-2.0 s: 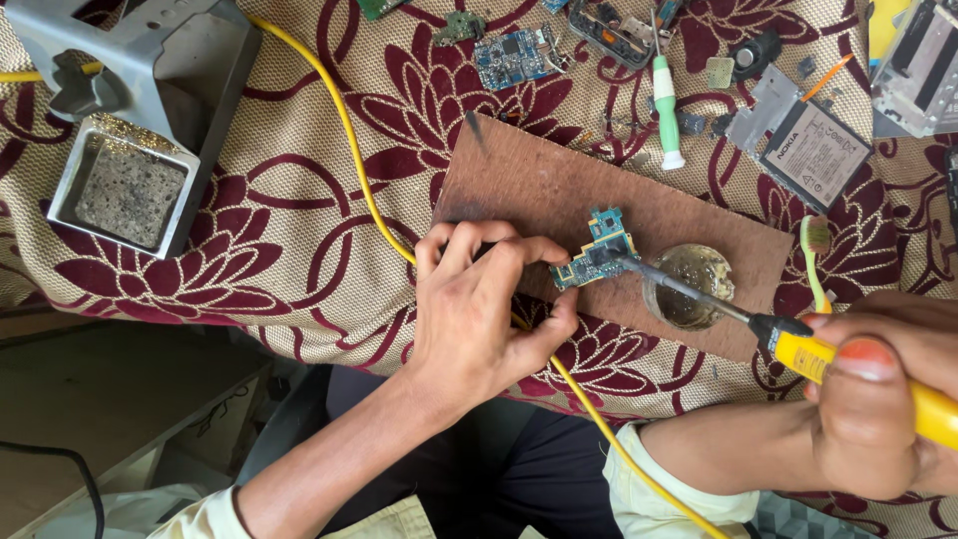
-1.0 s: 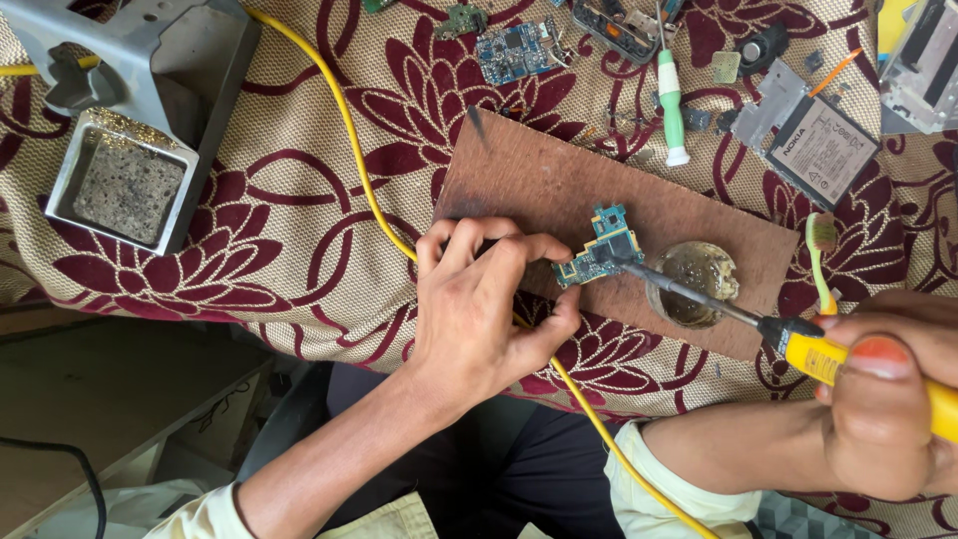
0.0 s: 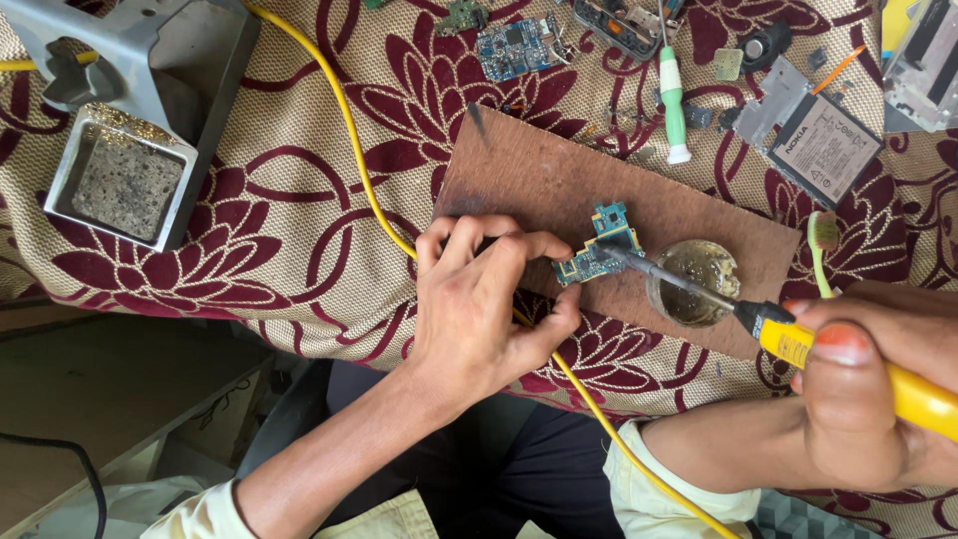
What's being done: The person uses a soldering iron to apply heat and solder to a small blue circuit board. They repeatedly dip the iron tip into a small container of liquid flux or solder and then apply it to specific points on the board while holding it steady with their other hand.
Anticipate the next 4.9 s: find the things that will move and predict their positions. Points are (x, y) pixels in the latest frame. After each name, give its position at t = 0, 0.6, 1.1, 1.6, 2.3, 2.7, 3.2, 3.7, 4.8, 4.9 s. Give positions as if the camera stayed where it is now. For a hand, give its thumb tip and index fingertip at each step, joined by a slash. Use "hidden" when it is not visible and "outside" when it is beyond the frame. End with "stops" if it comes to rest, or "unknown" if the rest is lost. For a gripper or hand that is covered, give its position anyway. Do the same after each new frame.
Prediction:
yellow soldering iron: (774, 334) (782, 343) (776, 337) (794, 345) (792, 344) (807, 342) (787, 340) outside (918, 373) (928, 372)
small blue circuit board: (603, 250) (604, 251) (604, 252) (603, 250) (601, 250) (604, 249) (602, 252) (607, 257) (570, 253) (566, 255)
left hand: (569, 292)/(557, 251) (568, 293)/(558, 253) (568, 294)/(557, 254) (567, 293)/(557, 253) (567, 293)/(557, 255) (568, 292)/(558, 255) (567, 293)/(556, 255) (566, 302)/(550, 239) (576, 303)/(505, 270) (572, 302)/(512, 260)
right hand: (800, 391)/(804, 314) (804, 392)/(814, 318) (805, 370)/(814, 311) (834, 353)/(838, 314) (858, 333)/(857, 326) (860, 315)/(862, 283) (844, 325)/(849, 308) outside outside/(954, 341) outside

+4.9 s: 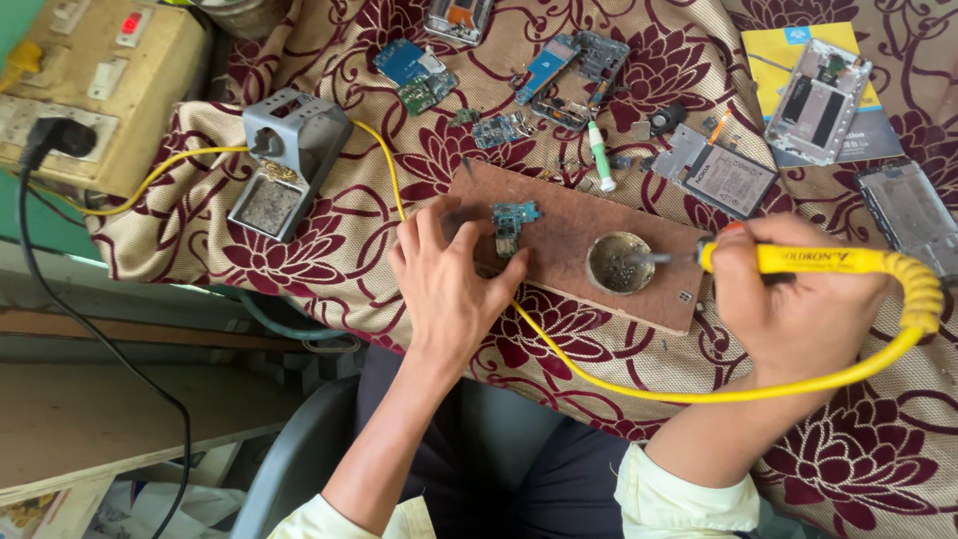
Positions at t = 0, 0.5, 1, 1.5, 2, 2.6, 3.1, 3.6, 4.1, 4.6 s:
yellow soldering iron: (714, 258) (730, 267) (715, 257) (620, 243) (585, 234) (569, 240) (566, 240) (570, 238) (577, 248) (600, 259)
left hand: (520, 255)/(484, 230) (480, 239)/(468, 215) (481, 239)/(479, 219) (485, 247)/(475, 222) stops
right hand: (741, 229)/(741, 234) (763, 243)/(759, 251) (762, 220)/(762, 227) (648, 218)/(654, 232) (609, 204)/(623, 209) (593, 206)/(608, 201) (580, 219)/(600, 210) (583, 222)/(605, 207) (589, 239)/(614, 216) (613, 265)/(639, 235)

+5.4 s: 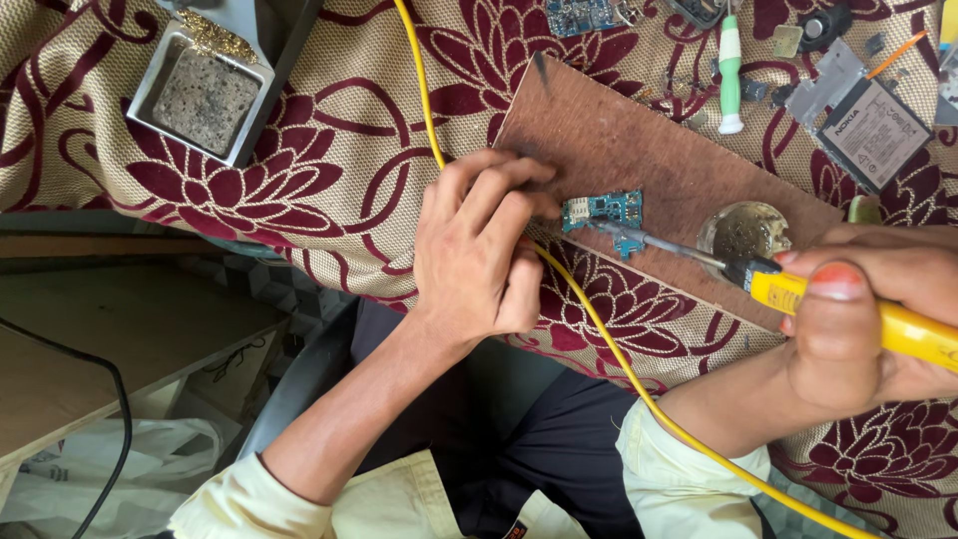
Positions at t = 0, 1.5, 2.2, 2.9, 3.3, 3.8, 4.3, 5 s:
yellow soldering iron: (765, 286) (771, 291) (773, 290) (774, 288) (785, 264) (760, 267) (778, 250) outside
left hand: (527, 260)/(543, 214) (525, 274)/(562, 221) (523, 270)/(559, 221) (522, 269)/(559, 222) (523, 271)/(560, 223) (522, 269)/(557, 223) (522, 270)/(536, 263) (524, 267)/(535, 257)
right hand: (751, 356)/(776, 250) (770, 333)/(769, 264) (846, 273)/(828, 243) (838, 247)/(832, 231) (832, 233)/(831, 225) (814, 239)/(824, 235) (841, 223)/(825, 239) outside

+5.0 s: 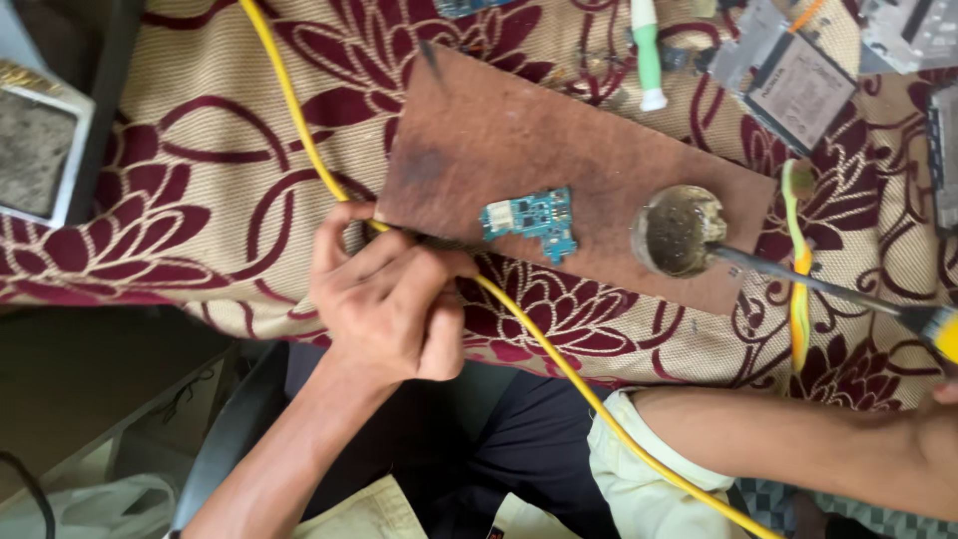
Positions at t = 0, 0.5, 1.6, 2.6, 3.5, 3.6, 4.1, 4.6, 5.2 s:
yellow soldering iron: (944, 332) (880, 292) (901, 377) (766, 294) (787, 291) (787, 291) (811, 290) (808, 290) (794, 264)
left hand: (444, 287)/(454, 274) (441, 285)/(471, 250) (451, 280)/(467, 250) (456, 284)/(461, 254) (475, 241)/(458, 254) (475, 241)/(458, 254) (472, 234)/(460, 246) (469, 236)/(455, 244) (440, 285)/(440, 274)
right hand: outside/(925, 295) outside/(928, 323) (932, 349)/(890, 327) (854, 298)/(810, 281) (860, 294)/(817, 274) (871, 297)/(832, 271) (854, 303)/(820, 311) (856, 301)/(827, 304) (840, 294)/(813, 294)

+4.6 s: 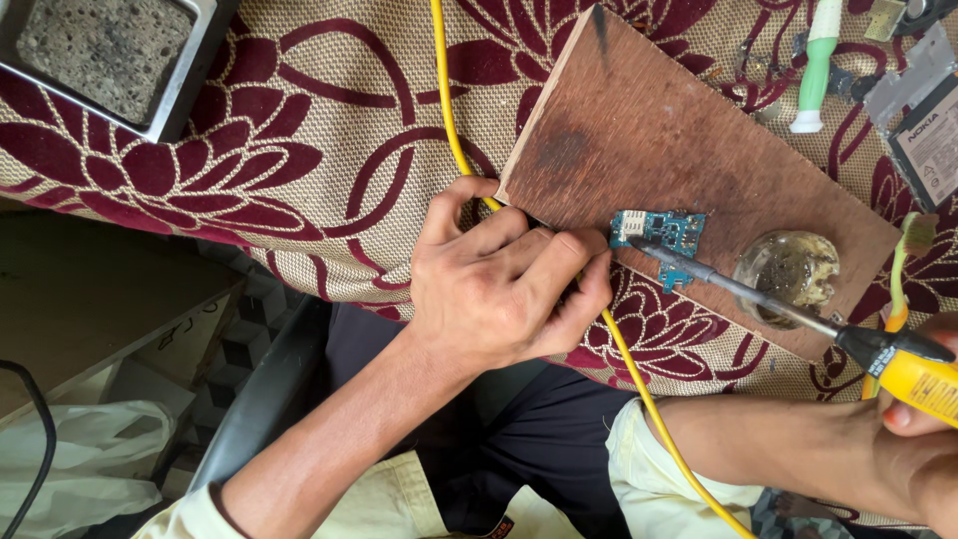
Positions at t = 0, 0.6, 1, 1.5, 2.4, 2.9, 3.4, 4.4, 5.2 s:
yellow soldering iron: (897, 370) (892, 340) (871, 309) (837, 314) (836, 331) (848, 340) (846, 335) (857, 329) (865, 339)
left hand: (595, 247)/(579, 252) (550, 294)/(557, 283) (560, 293)/(557, 287) (554, 280)/(573, 264) (561, 283)/(603, 236) (556, 284)/(592, 250) (557, 284)/(596, 239) stops
right hand: (955, 395)/(914, 389) (941, 386)/(905, 377) (902, 346)/(874, 338) (898, 343)/(875, 330) (895, 344)/(882, 323) (912, 357)/(908, 333) (902, 361)/(906, 327) (910, 350)/(904, 329) (911, 355)/(899, 337)

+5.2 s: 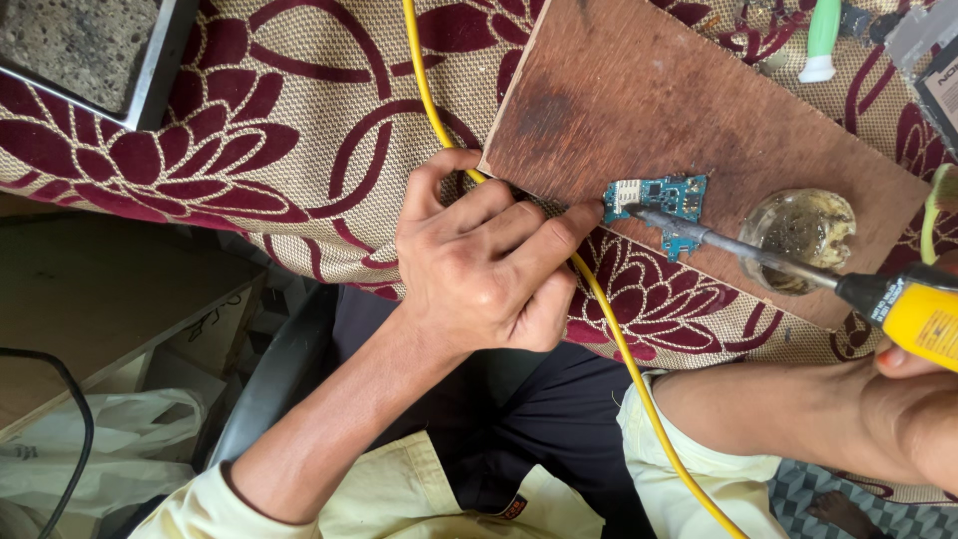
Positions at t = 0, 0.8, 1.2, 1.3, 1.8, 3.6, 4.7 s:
yellow soldering iron: (904, 311) (894, 315) (855, 328) (852, 328) (936, 348) (916, 347) (918, 319)
left hand: (556, 257)/(594, 207) (558, 256)/(596, 206) (558, 256)/(594, 205) (555, 256)/(593, 206) (560, 243)/(589, 209) (593, 231)/(606, 215) (555, 265)/(554, 256)
right hand: (957, 327)/(943, 308) (956, 331)/(936, 317) (937, 333)/(920, 320) (939, 330)/(919, 317) (956, 350)/(933, 339) (940, 331)/(907, 332) (952, 330)/(914, 338)

